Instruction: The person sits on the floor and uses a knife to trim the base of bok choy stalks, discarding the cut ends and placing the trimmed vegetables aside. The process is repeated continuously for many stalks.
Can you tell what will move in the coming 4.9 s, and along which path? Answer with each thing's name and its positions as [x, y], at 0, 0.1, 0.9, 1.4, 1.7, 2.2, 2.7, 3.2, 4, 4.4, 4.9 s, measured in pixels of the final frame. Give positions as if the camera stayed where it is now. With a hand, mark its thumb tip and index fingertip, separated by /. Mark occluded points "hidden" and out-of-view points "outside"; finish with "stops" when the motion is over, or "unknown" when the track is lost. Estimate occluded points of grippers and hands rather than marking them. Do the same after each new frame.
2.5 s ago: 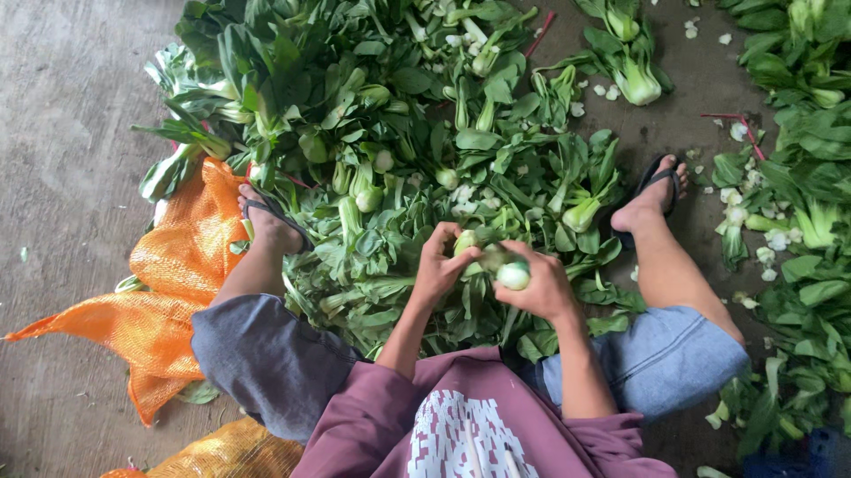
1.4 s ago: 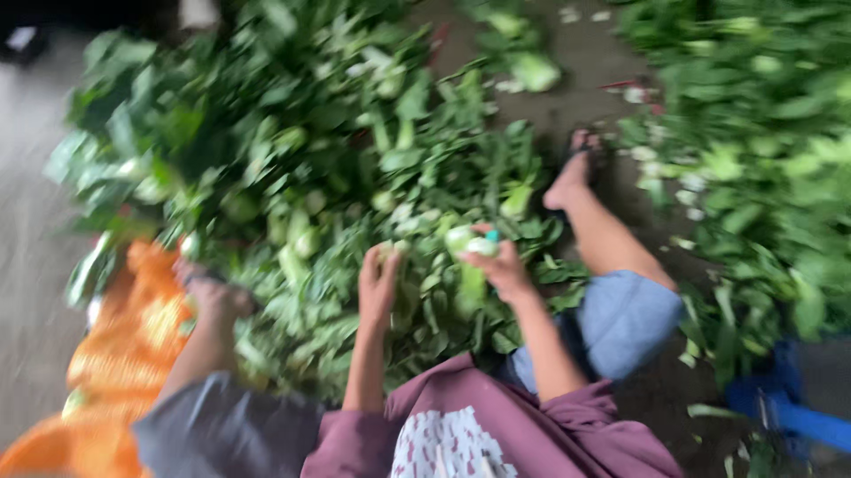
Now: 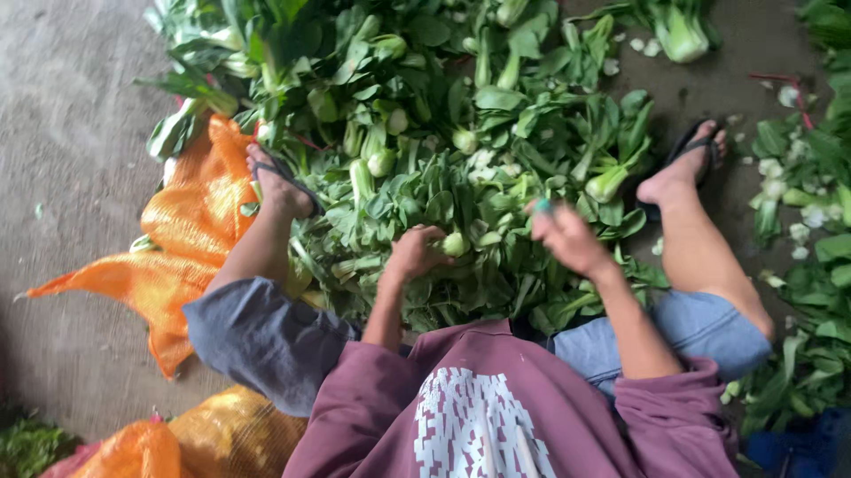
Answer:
knife with teal handle: [543, 206] [522, 228] [518, 212] [539, 208] [651, 160] [514, 224] [506, 234] [528, 210] [614, 168] [541, 219] [492, 239]
bok choy stalk: [455, 248] [453, 241] [478, 250] [510, 226] [582, 227] [525, 248] [523, 254] [521, 244] [563, 234] [535, 247] [513, 259]
bok choy stalk: hidden hidden hidden hidden hidden [478, 223] [492, 234] [498, 228] [543, 210] [512, 233] hidden
left hand: [451, 263]/[442, 235] [454, 254]/[452, 231] [470, 244]/[474, 225] [475, 240]/[477, 212] [442, 248]/[469, 226] [482, 230]/[475, 202] [493, 240]/[491, 217] [495, 232]/[496, 205] [450, 256]/[435, 226] [466, 231]/[456, 202] [481, 249]/[479, 218]
right hand: [536, 214]/[527, 211] [521, 237]/[513, 233] [534, 218]/[533, 230] [516, 228]/[519, 210] [599, 201]/[603, 184] [510, 253]/[523, 226] [513, 261]/[522, 234] [512, 250]/[508, 213] [575, 204]/[571, 177] [513, 255]/[512, 213] [507, 265]/[507, 220]

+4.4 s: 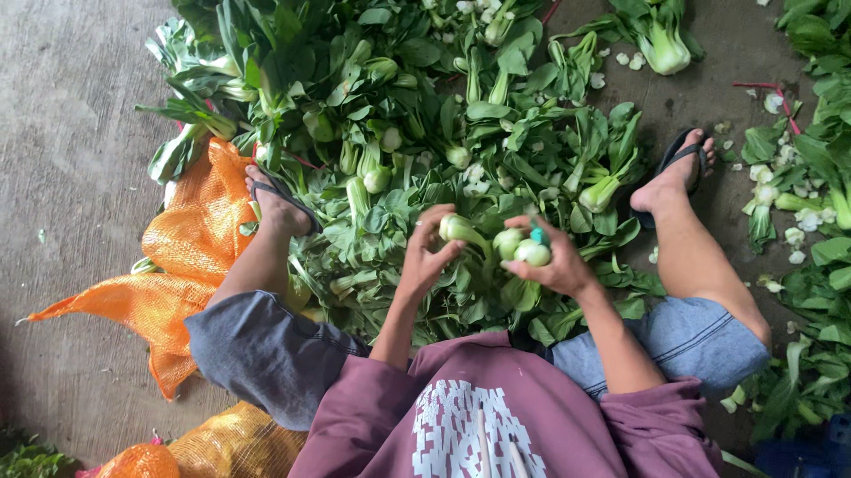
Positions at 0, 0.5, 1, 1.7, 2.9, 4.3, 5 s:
knife with teal handle: [536, 231] [488, 251] [488, 263] [521, 239] [674, 158] [551, 178] [513, 219]
bok choy stalk: [531, 259] [510, 271] [509, 278] [531, 278] [600, 244] hidden hidden
bok choy stalk: [508, 246] hidden hidden [501, 269] [586, 230] hidden hidden
bok choy stalk: [461, 235] [472, 245] [476, 254] [478, 242] [597, 211] hidden hidden
left hand: [462, 244]/[452, 216] [478, 262]/[475, 231] [479, 275]/[479, 255] [480, 254]/[476, 219] [429, 244]/[433, 254] [508, 248]/[496, 202] [499, 227]/[498, 202]
right hand: [509, 267]/[507, 226] [504, 277]/[502, 233] [503, 283]/[501, 243] [517, 278]/[502, 239] [625, 208]/[620, 197] [519, 222]/[513, 190] [518, 221]/[547, 220]

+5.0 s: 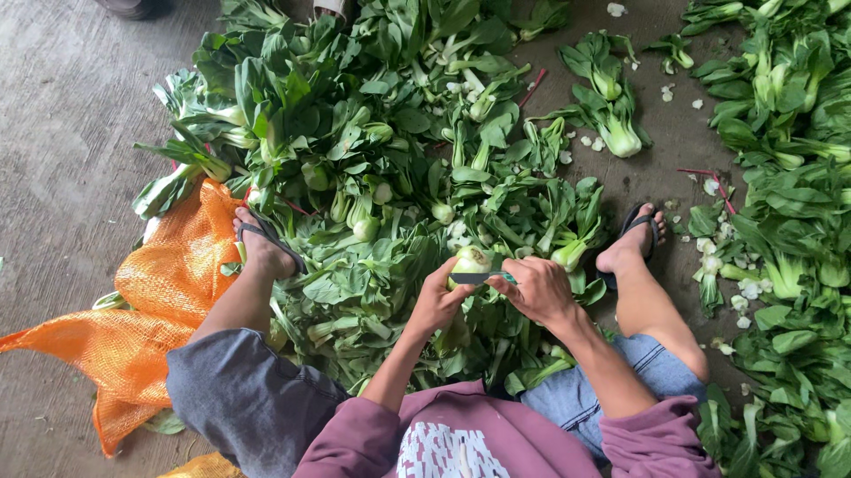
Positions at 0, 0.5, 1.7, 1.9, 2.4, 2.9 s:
knife with teal handle: [485, 278] [507, 258] [502, 261] [475, 263] [477, 285] [527, 240]
bok choy stalk: [471, 267] [466, 264] [497, 283] [487, 291] [489, 302] [518, 272]
bok choy stalk: hidden hidden [418, 250] [446, 266] [456, 292] [499, 274]
left hand: [473, 285]/[472, 262] [472, 273]/[458, 246] [419, 256]/[417, 231] [452, 275]/[448, 251] [452, 300]/[461, 286] [450, 262]/[454, 255]
right hand: [490, 279]/[516, 280] [513, 261]/[503, 268] [482, 299]/[498, 265] [473, 303]/[486, 264] [484, 308]/[485, 282] [504, 274]/[509, 259]

